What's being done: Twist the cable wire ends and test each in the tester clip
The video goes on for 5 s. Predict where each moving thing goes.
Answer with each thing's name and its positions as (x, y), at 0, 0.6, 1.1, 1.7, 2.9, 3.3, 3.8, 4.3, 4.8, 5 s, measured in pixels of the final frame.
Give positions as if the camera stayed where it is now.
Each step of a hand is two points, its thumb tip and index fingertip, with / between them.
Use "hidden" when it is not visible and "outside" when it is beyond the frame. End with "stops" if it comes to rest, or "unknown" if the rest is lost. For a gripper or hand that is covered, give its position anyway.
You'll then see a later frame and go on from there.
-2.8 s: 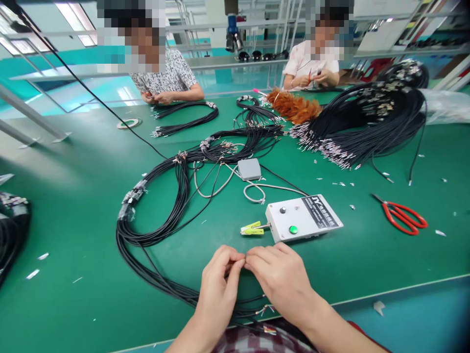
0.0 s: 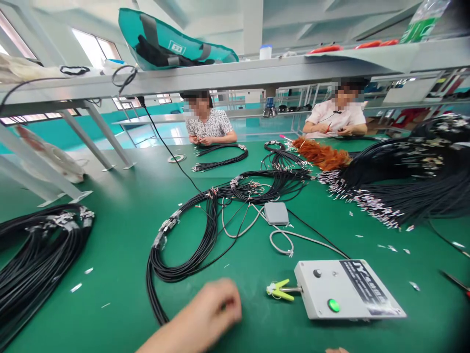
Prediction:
black cable with stripped ends: hidden hidden (192, 321) (195, 334) (202, 334) (205, 331) (206, 338) (207, 327) stops

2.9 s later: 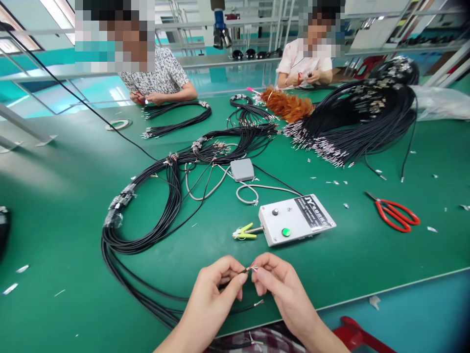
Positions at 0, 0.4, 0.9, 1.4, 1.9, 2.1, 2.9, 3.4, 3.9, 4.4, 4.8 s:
black cable with stripped ends: (160, 291) (162, 288) (163, 293) (161, 285) (160, 284) (161, 285) (162, 290) (164, 304) (152, 304) (155, 298) (158, 296)
left hand: (249, 272)/(247, 283) (247, 272)/(243, 282) (255, 272)/(251, 271) (238, 258)/(237, 266) (236, 259)/(233, 268) (238, 259)/(232, 264) (240, 256)/(239, 261) (238, 259)/(238, 270) (228, 237)/(224, 246) (233, 233)/(230, 242) (234, 232)/(230, 242)
right hand: (255, 268)/(252, 272) (246, 267)/(247, 275) (240, 277)/(248, 283) (240, 266)/(245, 278) (239, 263)/(244, 275) (243, 261)/(240, 256) (246, 261)/(243, 272) (248, 259)/(245, 259) (251, 230)/(250, 235) (250, 230)/(251, 237) (256, 235)/(254, 228)

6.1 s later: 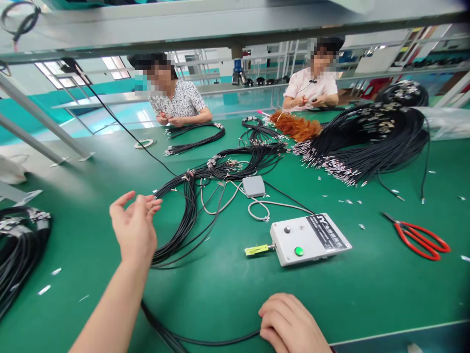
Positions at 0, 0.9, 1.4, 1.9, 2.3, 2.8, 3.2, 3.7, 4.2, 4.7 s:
black cable with stripped ends: (213, 343) (188, 321) (187, 316) (187, 319) (189, 320) (190, 332) (190, 329) (177, 326) (184, 315) (184, 314)
left hand: (151, 197)/(144, 196) (256, 308)/(259, 319) (256, 301)/(258, 317) (258, 296)/(255, 309) (264, 294)/(264, 288) (253, 288)/(251, 303) (251, 286)/(250, 302) (241, 258)/(234, 268) (245, 248)/(239, 258) (245, 247)/(242, 255)
right hand: (264, 319)/(266, 330) (269, 293)/(267, 305) (268, 289)/(265, 298) (263, 291)/(259, 295) (257, 287)/(259, 297) (254, 290)/(257, 303) (254, 290)/(255, 298) (265, 248)/(264, 249) (264, 246)/(264, 251) (265, 249)/(263, 247)

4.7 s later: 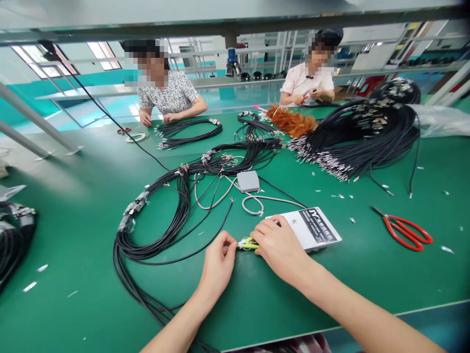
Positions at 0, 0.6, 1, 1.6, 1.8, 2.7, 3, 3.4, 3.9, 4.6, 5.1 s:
black cable with stripped ends: (175, 308) (171, 309) (185, 289) (186, 280) stops
black cable with stripped ends: hidden hidden hidden (205, 340) (173, 301) (184, 301) (181, 298) (182, 299) (182, 305) (174, 304) (172, 307)
left hand: (238, 242)/(235, 250) (233, 243)/(230, 250) (209, 225)/(205, 231) outside (221, 313)/(227, 316) (261, 286)/(251, 289) (259, 277)/(247, 278) (267, 283)/(263, 283) (252, 269)/(245, 280) (241, 263)/(234, 273) (243, 267)/(242, 279)
right hand: (258, 243)/(256, 242) (301, 263)/(293, 263) (291, 292)/(280, 286) (288, 293)/(277, 288) (281, 293)/(272, 286) (259, 282)/(259, 287) (252, 277)/(254, 285) (251, 281)/(250, 286) (256, 276)/(254, 286) (240, 283)/(241, 294) (243, 283)/(247, 283)

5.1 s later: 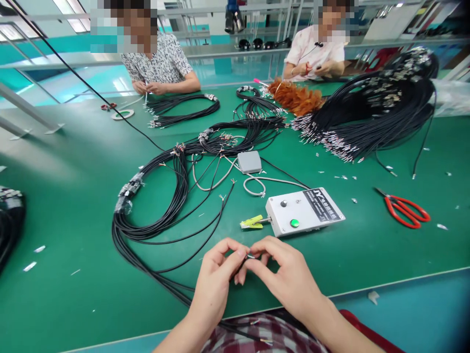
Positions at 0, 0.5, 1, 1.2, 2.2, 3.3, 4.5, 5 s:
black cable with stripped ends: (176, 284) (176, 285) (175, 287) (174, 285) (174, 279) (184, 262) hidden hidden
left hand: (247, 246)/(246, 257) (244, 242)/(238, 250) (244, 233)/(235, 242) (240, 226)/(233, 234) (244, 220)/(237, 226) (212, 204)/(199, 190) (187, 220)/(188, 211) (222, 278)/(222, 287)
right hand: (246, 261)/(250, 260) (256, 252)/(252, 249) (258, 228)/(256, 220) (258, 222)/(256, 225) (258, 225)/(258, 226) (292, 268)/(281, 266) unknown

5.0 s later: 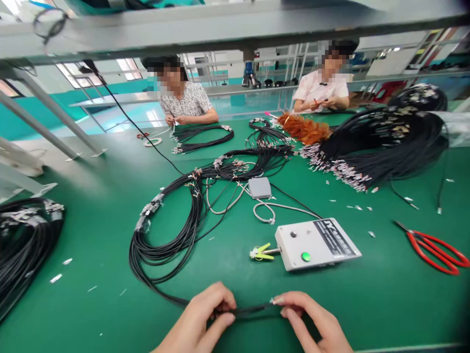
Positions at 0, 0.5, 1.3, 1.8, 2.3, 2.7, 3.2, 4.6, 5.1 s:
black cable with stripped ends: (173, 297) (197, 298) (196, 304) (195, 304) (196, 301) (196, 301) (197, 299) (191, 306) (186, 308)
left hand: (230, 314)/(228, 325) (269, 310)/(273, 312) (268, 293)/(268, 302) (267, 293)/(267, 300) (269, 290)/(264, 283) (266, 278)/(262, 285) (266, 277)/(260, 289) (259, 280)/(253, 287) (254, 287)/(260, 300)
right hand: (289, 314)/(280, 308) (283, 299)/(280, 305) (273, 288)/(268, 294) (270, 285)/(267, 290) (265, 286)/(263, 292) (265, 285)/(265, 296) (265, 283)/(266, 294) (276, 285)/(269, 281) (260, 290)/(264, 297)

